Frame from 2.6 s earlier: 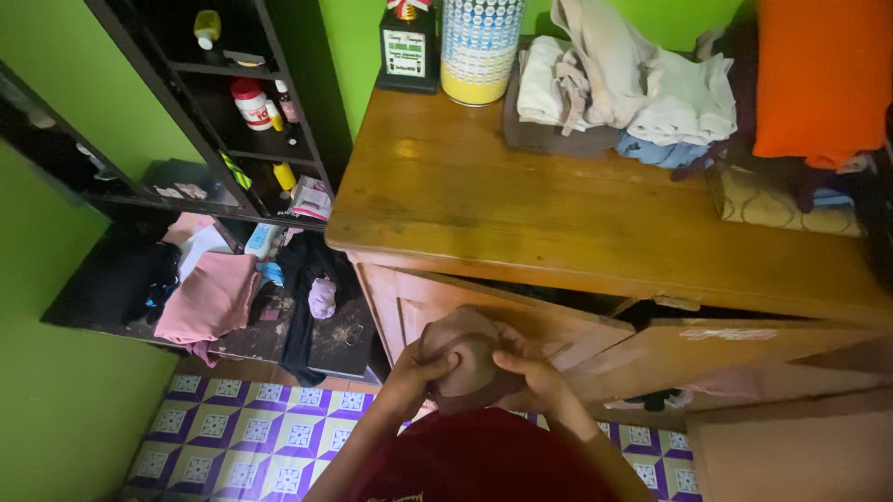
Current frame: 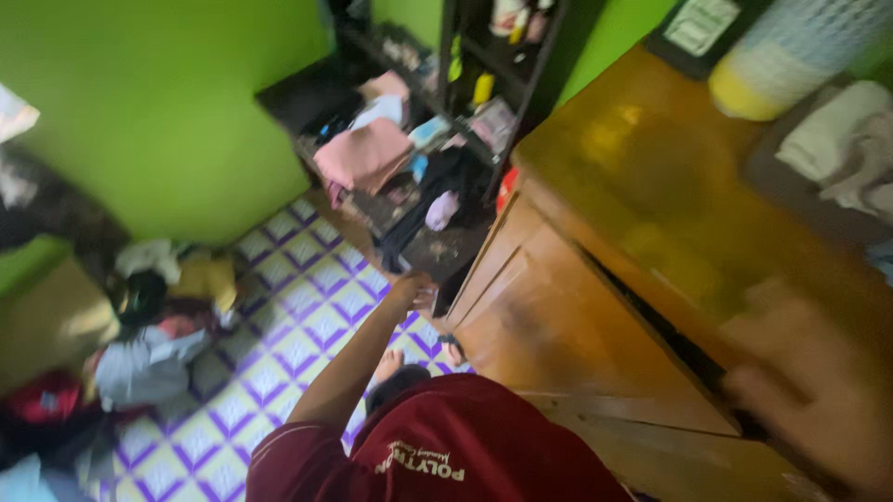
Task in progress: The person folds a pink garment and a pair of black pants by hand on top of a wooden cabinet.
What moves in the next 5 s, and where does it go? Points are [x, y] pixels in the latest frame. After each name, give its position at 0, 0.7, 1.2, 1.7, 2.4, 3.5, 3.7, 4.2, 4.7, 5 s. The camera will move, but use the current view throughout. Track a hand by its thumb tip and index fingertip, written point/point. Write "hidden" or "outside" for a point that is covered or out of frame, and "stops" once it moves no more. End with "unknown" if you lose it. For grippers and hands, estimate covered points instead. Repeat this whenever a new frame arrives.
small lavender garment: [441, 209] [441, 209] [454, 211] [447, 219] [454, 236] [565, 372] [567, 372] [566, 356] [506, 383] [404, 430]
left hand: [430, 276]/[433, 277] [467, 224]/[459, 196] [460, 234]/[466, 204] [446, 234]/[448, 217] [440, 244]/[436, 231] [585, 409]/[583, 355] [578, 409]/[574, 359] [569, 396]/[559, 376] [474, 389]/[472, 382] [393, 442]/[385, 429]
right hand: [835, 389]/[844, 347] [555, 359]/[551, 344] [541, 373]/[540, 362] [529, 354]/[526, 343] [497, 312]/[493, 303] [588, 403]/[602, 377] [596, 408]/[612, 386] [592, 392]/[610, 385] [557, 399]/[553, 389] [494, 432]/[486, 418]

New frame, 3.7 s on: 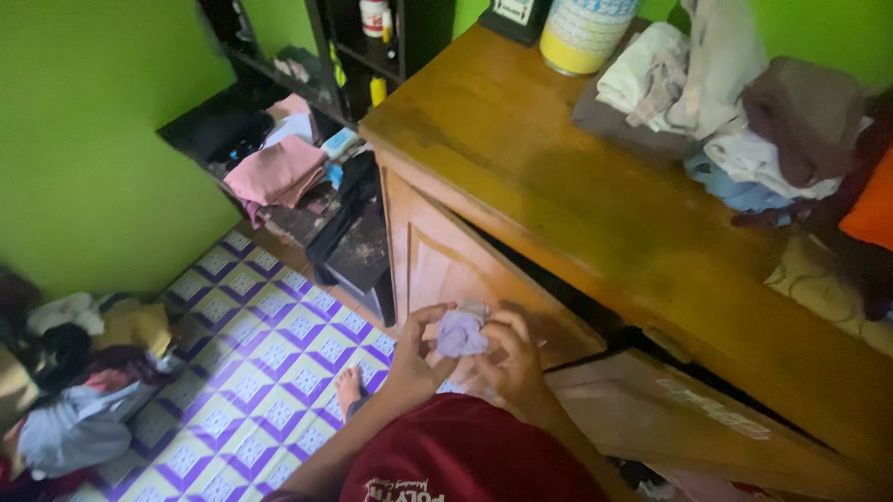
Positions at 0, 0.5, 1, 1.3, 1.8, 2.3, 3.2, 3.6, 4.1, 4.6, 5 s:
small lavender garment: [460, 332] [446, 313] [403, 354] [311, 423] [335, 485] [352, 464] [767, 267] [839, 90] hidden hidden hidden
left hand: [461, 356]/[448, 311] [431, 336]/[416, 318] [354, 354]/[353, 349] [284, 423]/[275, 413] [302, 477]/[296, 465] outside/[334, 462] [377, 412]/[365, 378] [382, 369]/[369, 341] [370, 342]/[356, 324] [344, 289]/[338, 284] [332, 269]/[317, 265]
right hand: [477, 353]/[483, 327] [457, 331]/[469, 320] [433, 348]/[428, 340] [383, 393]/[377, 383] outside/[316, 469] [372, 476]/[362, 455] [732, 302]/[814, 313] [816, 128]/[845, 105] unknown

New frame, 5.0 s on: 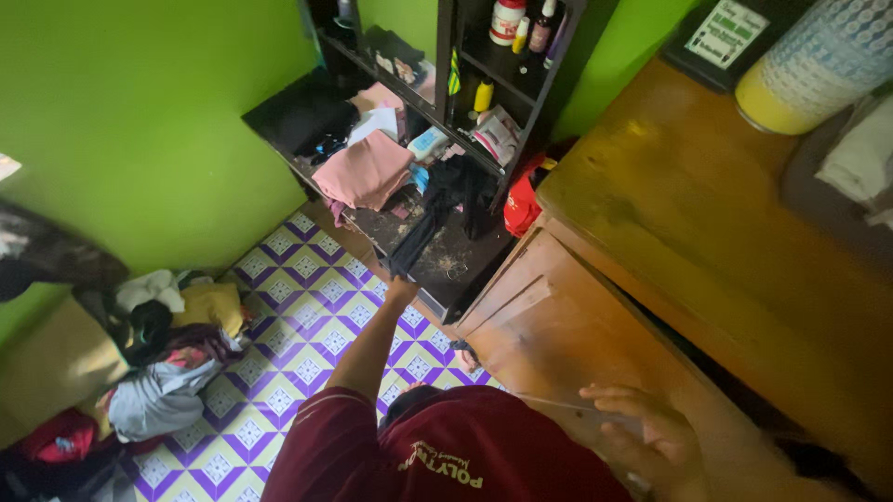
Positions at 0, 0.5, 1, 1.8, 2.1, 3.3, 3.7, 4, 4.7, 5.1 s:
black pants: [446, 198] [445, 191] [446, 191] [439, 194] [451, 205] [419, 315] [439, 310] [432, 284] [409, 191] [430, 332]
left hand: [424, 280]/[405, 272] [426, 254]/[408, 243] [415, 262]/[405, 259] [411, 254]/[403, 253] [424, 259]/[427, 253] [390, 301]/[427, 303] [420, 287]/[430, 287] [412, 257]/[420, 242] [326, 246]/[336, 206] [385, 427]/[387, 336]
right hand: [608, 428]/[599, 403] [563, 381]/[556, 369] [547, 363]/[539, 354] [540, 369]/[532, 358] [498, 345]/[491, 346] [438, 440]/[433, 443] [471, 412]/[455, 405] [465, 383]/[455, 376] [480, 361]/[472, 355] [504, 464]/[469, 392]

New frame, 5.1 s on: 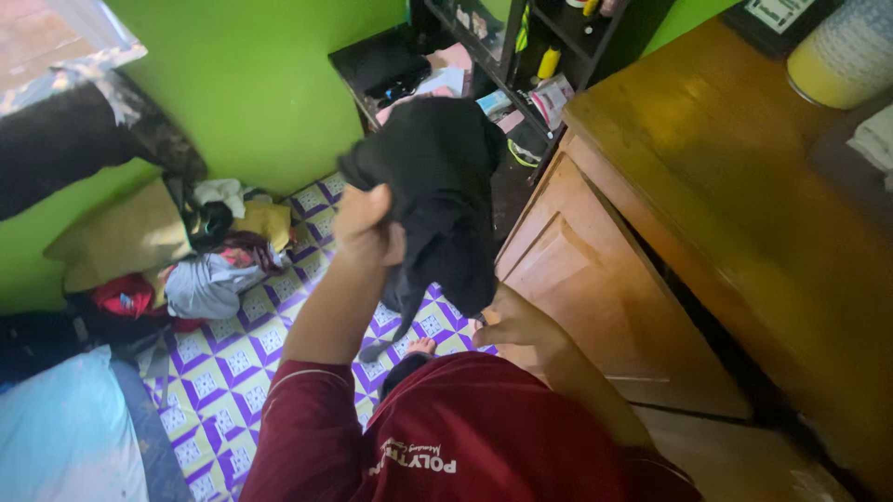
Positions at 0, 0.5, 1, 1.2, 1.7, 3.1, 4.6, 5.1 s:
black pants: [435, 188] [502, 273] [553, 366] [543, 401] [451, 417] [415, 432] [440, 435] [415, 406]
left hand: [378, 196]/[397, 139] [386, 227]/[402, 222] [397, 295]/[416, 297] [401, 342]/[418, 344] [435, 499]/[418, 426] [356, 416]/[348, 390] [391, 348]/[385, 340] [429, 362]/[443, 362]
right hand: [472, 336]/[459, 273] [617, 286]/[599, 251] [650, 367]/[635, 322] [609, 395]/[593, 351] [444, 407]/[486, 368] [557, 396]/[559, 398] [484, 441]/[489, 421] [448, 432]/[443, 423]

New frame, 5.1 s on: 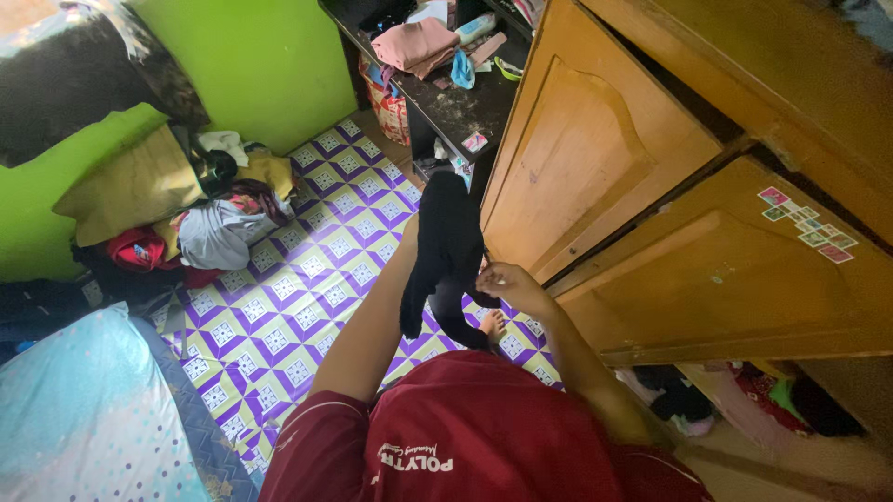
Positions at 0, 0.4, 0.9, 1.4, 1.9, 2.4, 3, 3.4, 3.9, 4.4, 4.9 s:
black pants: [448, 251] [475, 255] [446, 242] [505, 252] [487, 255] [432, 289] [461, 278] [480, 254] [545, 296] [513, 303] [529, 293]
left hand: [456, 206]/[468, 208] [481, 224]/[498, 229] [402, 168]/[425, 164] [432, 234]/[438, 233] [403, 236]/[395, 201] [397, 236]/[373, 201] [398, 245]/[413, 231] [405, 217]/[397, 207] [475, 268]/[471, 230] [466, 286]/[475, 265] [437, 287]/[437, 269]
right hand: [477, 291]/[471, 287] [456, 272]/[440, 272] [528, 253]/[506, 251] [613, 226]/[596, 221] [571, 254]/[615, 199] [516, 302]/[507, 287] [531, 289]/[530, 281] [556, 269]/[559, 261] [544, 256]/[544, 248] [561, 269]/[562, 261] [594, 283]/[599, 276]

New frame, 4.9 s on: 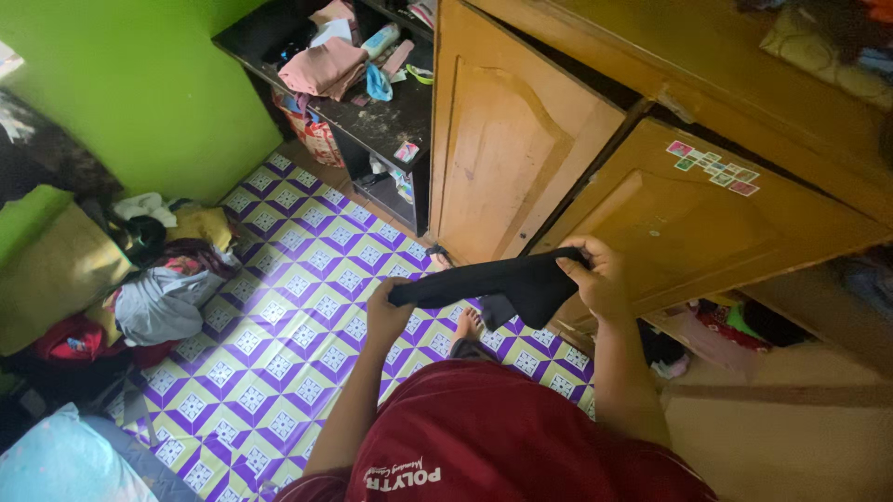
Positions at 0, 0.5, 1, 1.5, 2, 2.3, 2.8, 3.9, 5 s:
black pants: [502, 284] [489, 321] [519, 341] [628, 264] [848, 103] outside [592, 2] [614, 14] [605, 32]
left hand: [413, 301]/[408, 284] [402, 325]/[393, 291] [414, 365]/[417, 347] [503, 217]/[490, 186] outside outside outside outside unknown
right hand: [559, 260]/[561, 252] [605, 288]/[608, 276] [631, 309]/[634, 298] [759, 277]/[772, 270] unknown

